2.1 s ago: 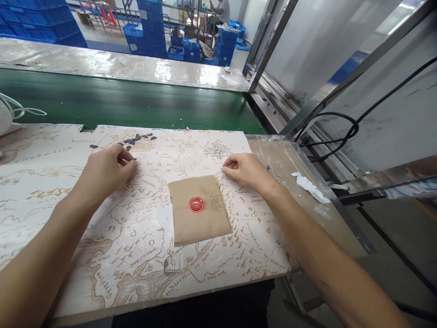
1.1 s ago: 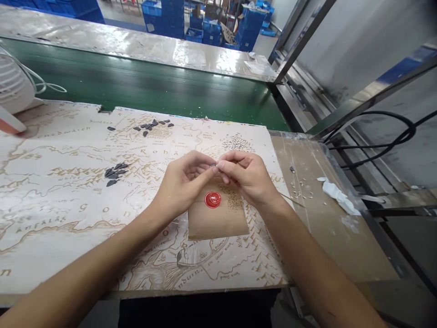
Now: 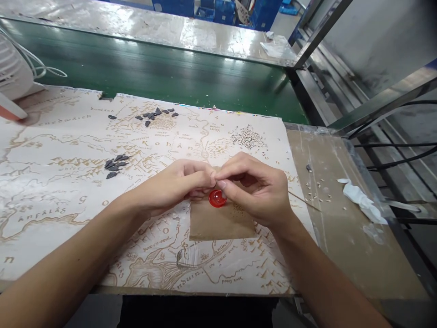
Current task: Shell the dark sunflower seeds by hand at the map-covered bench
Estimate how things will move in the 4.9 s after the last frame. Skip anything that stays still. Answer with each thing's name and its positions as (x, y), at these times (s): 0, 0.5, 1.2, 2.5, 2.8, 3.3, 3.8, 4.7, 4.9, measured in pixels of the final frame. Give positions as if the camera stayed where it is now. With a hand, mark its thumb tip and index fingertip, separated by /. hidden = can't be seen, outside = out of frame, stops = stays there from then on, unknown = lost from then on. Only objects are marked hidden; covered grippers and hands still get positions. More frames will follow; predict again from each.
left hand: (221, 183)/(212, 192) (221, 174)/(222, 173) (219, 176)/(218, 175) (220, 175)/(213, 173) (220, 176)/(213, 174) (225, 178)/(219, 179) (226, 179)/(219, 179) (229, 177)/(221, 173) (228, 179)/(223, 174)
right hand: (219, 181)/(217, 181) (226, 176)/(231, 178) (224, 197)/(225, 204) (228, 183)/(228, 187) (230, 177)/(231, 180) (220, 170)/(223, 173) (218, 170)/(222, 173) (221, 167)/(223, 170) (225, 168)/(222, 164)

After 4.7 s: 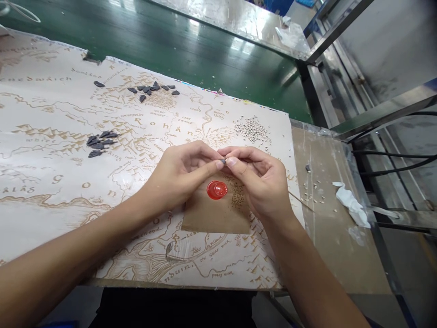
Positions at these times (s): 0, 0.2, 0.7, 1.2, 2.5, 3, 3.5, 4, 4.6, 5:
dark sunflower seed: (224, 162) (227, 163) (226, 166) (226, 163) (95, 144) hidden hidden hidden hidden hidden
dark sunflower seed: hidden hidden hidden hidden hidden hidden hidden (195, 127) (224, 130) (223, 134)
left hand: (234, 168)/(224, 164) (233, 170)/(226, 165) (235, 173)/(226, 169) (230, 166)/(226, 166) (90, 147)/(90, 147) (159, 111)/(147, 92) (162, 111)/(157, 111) (189, 130)/(193, 129) (227, 131)/(223, 128) (221, 136)/(222, 137)

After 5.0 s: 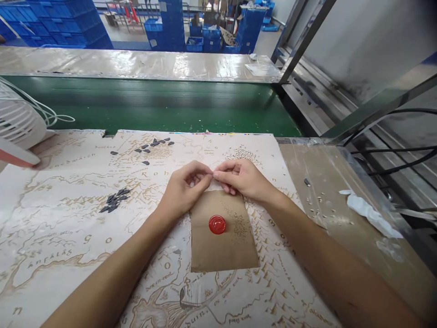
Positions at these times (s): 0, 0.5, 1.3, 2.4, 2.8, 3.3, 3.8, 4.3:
dark sunflower seed: (212, 174) (210, 175) (209, 176) (204, 172) (204, 172) (211, 179) (218, 187) (220, 192)
left hand: (211, 176)/(213, 177) (211, 174)/(210, 175) (212, 175)/(211, 177) (207, 174)/(201, 169) (205, 175)/(201, 172) (211, 182)/(211, 176) (220, 190)/(217, 184) (223, 193)/(221, 188)
right hand: (210, 175)/(213, 180) (207, 181)/(212, 177) (204, 180)/(210, 175) (220, 229)/(217, 234) (222, 228)/(218, 234) (232, 217)/(231, 220) (229, 199)/(231, 199) (221, 192)/(224, 191)

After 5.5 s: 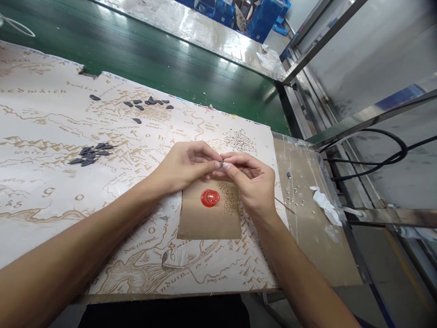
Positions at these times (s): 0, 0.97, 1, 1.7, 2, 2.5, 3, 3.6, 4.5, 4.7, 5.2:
dark sunflower seed: (221, 164) (223, 161) (224, 161) (225, 163) (227, 161) (212, 131) (104, 166) hidden hidden hidden hidden
dark sunflower seed: (137, 120) (137, 120) (137, 120) (137, 120) (137, 120) (137, 120) (137, 120) (137, 120) hidden hidden (216, 155)
left hand: (226, 165)/(221, 163) (228, 164)/(222, 161) (227, 164)/(222, 161) (233, 167)/(224, 162) (236, 165)/(224, 160) (207, 133)/(207, 134) (98, 170)/(100, 168) (138, 125)/(133, 113) (159, 138)/(164, 138) (161, 139)/(162, 142) (216, 163)/(215, 158)
right hand: (221, 163)/(224, 164) (223, 161)/(226, 159) (224, 161)/(226, 158) (228, 161)/(228, 162) (229, 159)/(228, 161) (250, 149)/(246, 148) (248, 150)/(244, 148) (228, 142)/(225, 140) (223, 147)/(219, 153) (223, 149)/(221, 155) (216, 144)/(218, 152)

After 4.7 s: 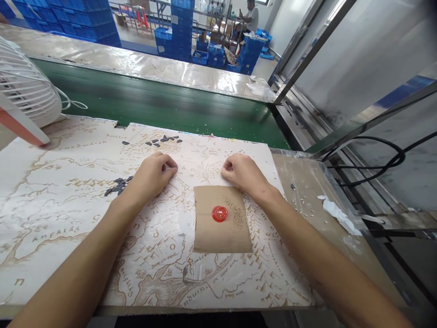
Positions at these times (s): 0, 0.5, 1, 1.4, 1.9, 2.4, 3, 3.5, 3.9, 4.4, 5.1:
dark sunflower seed: hidden (218, 179) (211, 180) (212, 184) hidden hidden hidden (211, 189) (217, 195) stops
left hand: (175, 168)/(176, 170) (220, 184)/(219, 180) (223, 182)/(217, 186) (223, 185)/(217, 190) (218, 186)/(217, 182) (218, 188)/(218, 185) (219, 188)/(218, 185) (222, 191)/(217, 185) (227, 195)/(225, 192) (227, 196)/(224, 192) (230, 202)/(220, 194)
right hand: (227, 170)/(226, 175) (218, 171)/(221, 176) (213, 178)/(217, 183) (214, 183)/(215, 185) (225, 206)/(225, 209) (227, 213)/(225, 220) (230, 213)/(227, 218) (232, 210)/(233, 215) (230, 192)/(233, 194) (225, 191)/(227, 194) (225, 193)/(224, 197)

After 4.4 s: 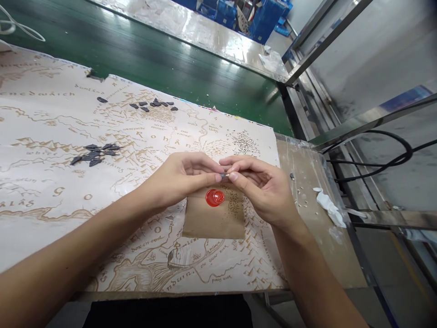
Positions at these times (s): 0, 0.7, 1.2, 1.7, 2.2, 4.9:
left hand: (228, 178)/(224, 174) (232, 186)/(220, 176) (236, 186)/(213, 176) (232, 184)/(215, 170) (234, 186)/(213, 171) unknown

